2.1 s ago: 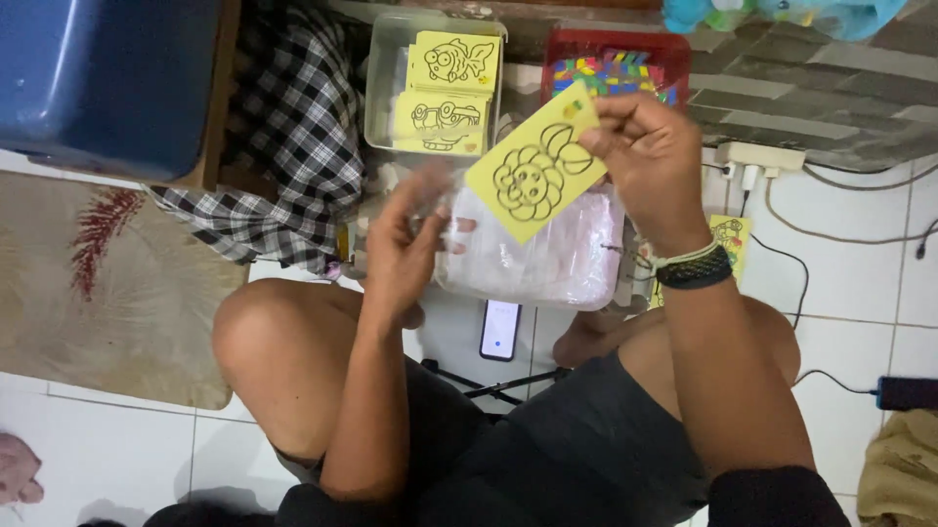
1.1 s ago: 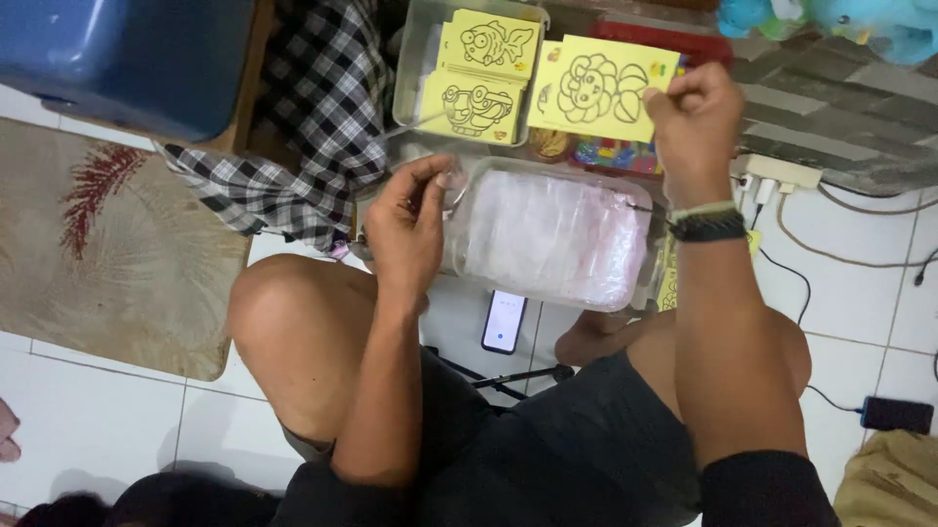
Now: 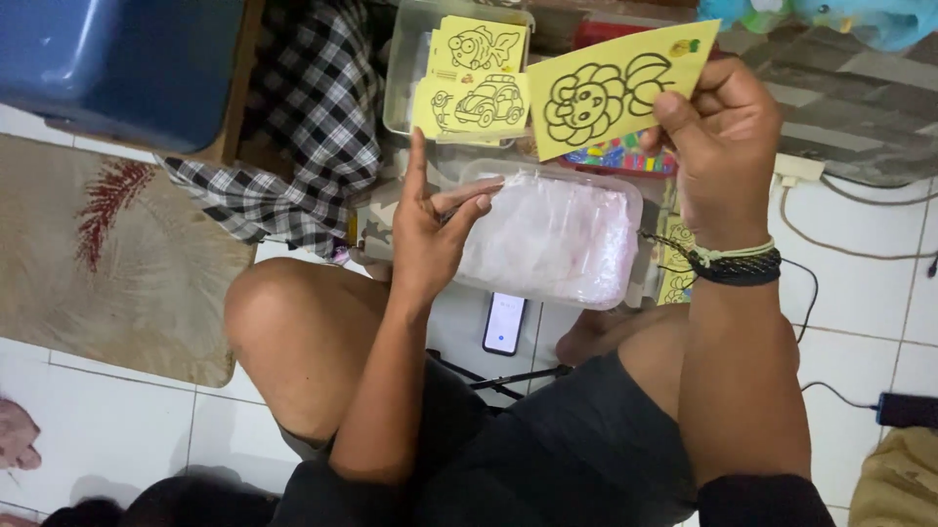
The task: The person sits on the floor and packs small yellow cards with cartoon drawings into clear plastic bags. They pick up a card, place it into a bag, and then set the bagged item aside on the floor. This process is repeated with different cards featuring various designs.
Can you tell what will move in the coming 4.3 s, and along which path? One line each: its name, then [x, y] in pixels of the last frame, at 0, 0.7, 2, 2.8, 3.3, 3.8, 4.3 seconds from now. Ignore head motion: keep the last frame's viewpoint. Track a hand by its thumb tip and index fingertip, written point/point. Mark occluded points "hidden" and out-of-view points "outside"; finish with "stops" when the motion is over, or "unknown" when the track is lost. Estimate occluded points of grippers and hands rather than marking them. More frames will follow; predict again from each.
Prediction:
yellow flower card: [616, 92] [582, 96] [556, 144] [513, 211] [501, 253] [454, 197] [442, 199]
clear plastic bag: [466, 164] [479, 181] [495, 204] [513, 206] [502, 236] [455, 180] [441, 179]
left hand: [483, 203]/[414, 136] [498, 218]/[496, 169] [504, 225]/[513, 211] [501, 223]/[506, 218] [502, 220]/[509, 204] [450, 204]/[453, 188] [436, 208]/[437, 188]
right hand: [662, 100]/[676, 87] [632, 99]/[654, 108] [598, 126]/[593, 107] [543, 177]/[545, 171] [520, 222]/[523, 211] [582, 126]/[582, 124] [523, 109]/[524, 102]

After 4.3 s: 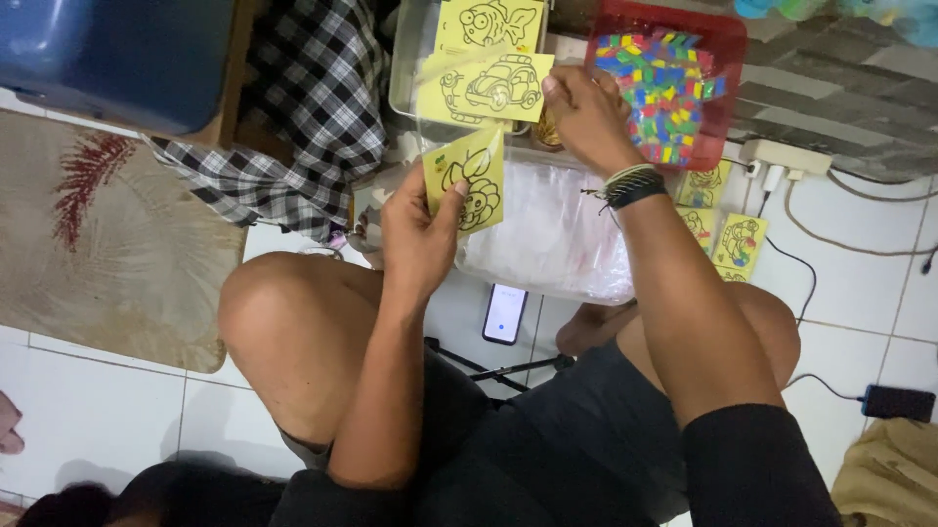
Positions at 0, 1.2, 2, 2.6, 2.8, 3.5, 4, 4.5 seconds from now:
yellow flower card: [466, 180] [474, 180] [534, 203] [540, 214] [537, 217] [534, 202] [523, 183] [504, 182]
clear plastic bag: [466, 158] [473, 158] [540, 181] [552, 194] [547, 196] [541, 184] [525, 164] [507, 160]
left hand: [460, 189]/[461, 168] [465, 188]/[466, 163] [520, 208]/[521, 198] [528, 217]/[531, 203] [532, 220]/[530, 199] [537, 212]/[530, 179] [509, 197]/[512, 183] [492, 194]/[497, 177]
right hand: [550, 87]/[550, 80] [558, 121]/[545, 117] [681, 102]/[693, 94] [586, 167]/[589, 165] [569, 177]/[570, 170] [584, 172]/[592, 166] [655, 104]/[654, 97] [642, 114]/[638, 100]

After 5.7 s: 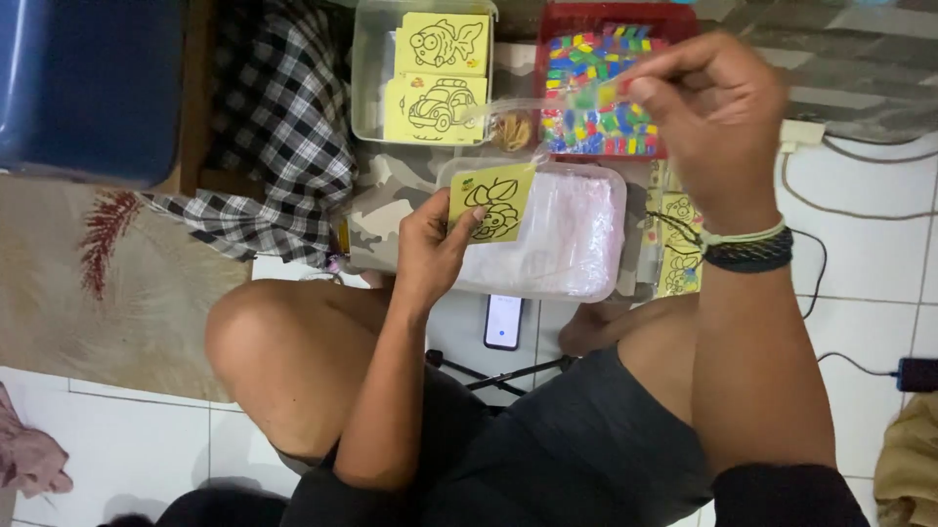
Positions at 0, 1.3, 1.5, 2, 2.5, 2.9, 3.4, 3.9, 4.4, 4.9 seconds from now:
yellow flower card: [491, 203] [503, 209] [505, 209] [491, 201] [506, 183] [499, 199] [487, 209] [499, 206] [486, 208] [490, 209]
strip of colored sand packets: [589, 97] [523, 186] [519, 189] [492, 189] hidden hidden hidden [480, 229] [472, 218] [478, 225]
left hand: [478, 214]/[479, 206] [488, 221]/[488, 217] [490, 223]/[493, 215] [480, 214]/[481, 203] [482, 215]/[462, 173] [475, 206]/[454, 162] [453, 188]/[444, 163] [477, 220]/[475, 192] [471, 198]/[464, 174] [470, 200]/[462, 173]
right hand: [635, 85]/[651, 74] [546, 164]/[540, 157] [536, 163]/[533, 153] [559, 130]/[571, 62] [530, 158]/[528, 164] [515, 177]/[512, 181] [512, 171]/[505, 125] [537, 160]/[537, 111] [516, 174]/[517, 135] [520, 180]/[517, 160]

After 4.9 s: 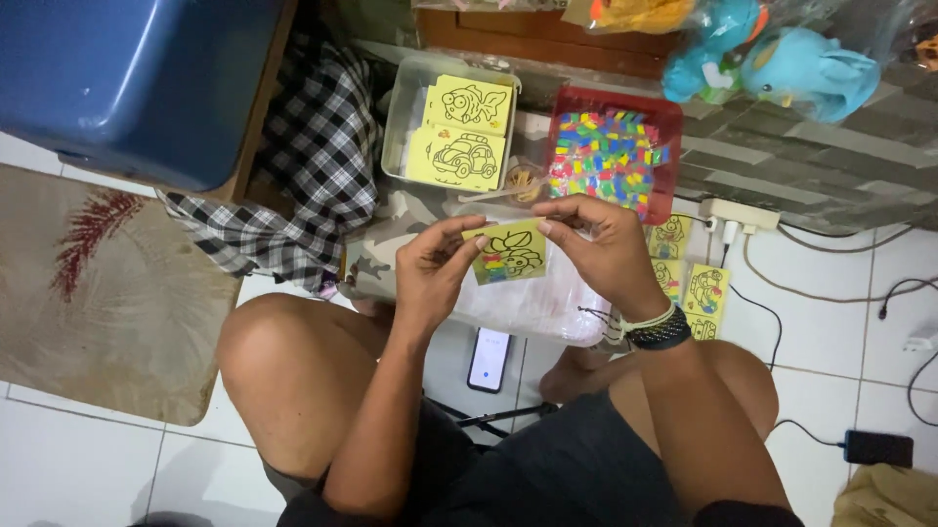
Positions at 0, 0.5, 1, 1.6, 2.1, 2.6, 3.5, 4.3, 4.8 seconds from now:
yellow flower card: [507, 252] [503, 251] [505, 250] [516, 254] [512, 249] [543, 233] [768, 295] [707, 225] [701, 236]
clear plastic bag: [507, 244] [503, 249] [505, 248] [516, 254] [512, 249] [543, 233] [768, 295] [707, 225] [701, 236]
strip of colored sand packets: [494, 265] [488, 264] [487, 256] [499, 273] [503, 275] [535, 262] [745, 301] [689, 234] [686, 243]
left hand: [488, 242]/[484, 217] [490, 239]/[486, 219] [481, 231]/[482, 222] [490, 242]/[487, 236] [483, 235]/[478, 234] [496, 247]/[491, 233] [510, 307]/[521, 267] [507, 321]/[514, 269] [511, 319]/[520, 266]
right hand: [537, 228]/[536, 210] [545, 223]/[539, 212] [538, 223]/[542, 219] [556, 211]/[552, 209] [548, 235]/[551, 223] [583, 213]/[590, 203] [779, 315]/[779, 311] [720, 224]/[721, 224] [717, 238]/[723, 236]

